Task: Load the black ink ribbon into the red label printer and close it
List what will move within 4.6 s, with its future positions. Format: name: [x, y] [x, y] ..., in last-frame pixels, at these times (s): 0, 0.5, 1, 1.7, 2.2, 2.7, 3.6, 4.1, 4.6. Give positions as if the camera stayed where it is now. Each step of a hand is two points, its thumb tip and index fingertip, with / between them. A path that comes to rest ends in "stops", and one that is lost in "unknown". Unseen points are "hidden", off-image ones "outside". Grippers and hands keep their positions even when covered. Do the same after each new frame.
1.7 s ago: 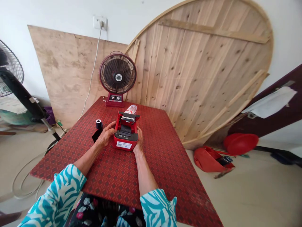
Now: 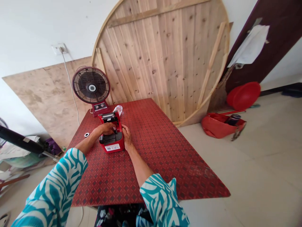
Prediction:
black ink ribbon roll with white core: [87, 136] [87, 136] [87, 136] [87, 136] [98, 131] [112, 129] [111, 133] [111, 131] hidden
black ink ribbon roll with white core: [112, 131] [112, 129] [91, 129] [89, 138] [91, 135] [93, 132] stops
left hand: [113, 133]/[115, 132] [111, 132]/[115, 129] [92, 129]/[92, 126] [89, 139]/[90, 133] [97, 134]/[98, 126] [111, 132]/[115, 130] [110, 135]/[112, 136] [111, 145]/[113, 140] [111, 145]/[113, 140]
right hand: [123, 128]/[121, 125] [122, 129]/[120, 126] [123, 129]/[121, 126] [123, 129]/[121, 126] [123, 129]/[121, 126] [123, 129]/[120, 126] [123, 128]/[120, 125] [123, 128]/[121, 125] [119, 116]/[118, 121]

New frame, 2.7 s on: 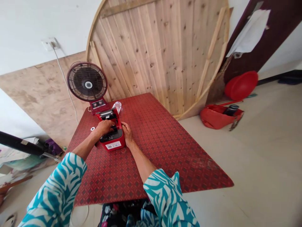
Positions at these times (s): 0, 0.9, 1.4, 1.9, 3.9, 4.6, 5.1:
left hand: [111, 130]/[115, 128] [110, 134]/[112, 134] [112, 143]/[113, 138] [112, 143]/[113, 138] [101, 137]/[102, 131] stops
right hand: [123, 126]/[120, 123] [123, 126]/[120, 123] [123, 125]/[121, 122] [119, 113]/[118, 118] unknown

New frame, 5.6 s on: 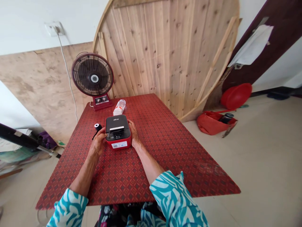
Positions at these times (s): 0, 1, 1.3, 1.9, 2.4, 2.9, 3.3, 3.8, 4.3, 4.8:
black ink ribbon roll with white core: hidden [118, 126] [118, 126] [118, 122] [86, 129] [89, 132] stops
black ink ribbon roll with white core: [98, 127] [98, 127] [98, 127] [98, 127] [98, 127] [98, 127] [98, 125] [117, 123] [117, 125] [119, 129]
left hand: [108, 135]/[108, 128] [115, 125]/[120, 125] [115, 127]/[120, 128] [114, 126]/[119, 119] [87, 130]/[83, 125] [92, 128]/[93, 124] [96, 126]/[94, 124] [117, 126]/[116, 121] [118, 128]/[120, 127] [115, 135]/[115, 131]

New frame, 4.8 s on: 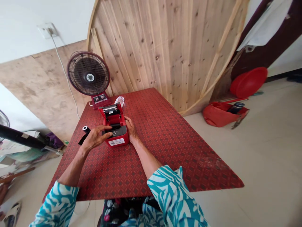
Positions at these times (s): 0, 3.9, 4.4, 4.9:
left hand: [111, 133]/[112, 129] [107, 135]/[107, 125] [108, 129]/[111, 122] [117, 129]/[119, 128]

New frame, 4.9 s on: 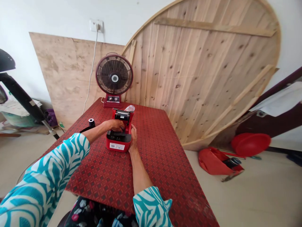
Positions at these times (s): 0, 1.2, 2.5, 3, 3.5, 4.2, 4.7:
black ink ribbon roll with white core: [92, 123] [92, 123] [116, 123] [119, 126] [119, 129] [120, 131] hidden
black ink ribbon roll with white core: [118, 130] [99, 126] hidden [103, 121] stops
left hand: [120, 132]/[123, 132] [104, 124]/[106, 120] [114, 126]/[118, 120] [120, 130]/[122, 127] [121, 127]/[123, 127] [117, 136]/[119, 136] [116, 141]/[119, 140]

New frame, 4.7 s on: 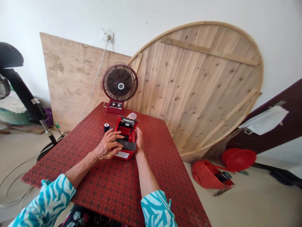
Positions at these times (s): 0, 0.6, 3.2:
left hand: [120, 147]/[123, 147] [120, 149]/[122, 146] [114, 139]/[116, 131]

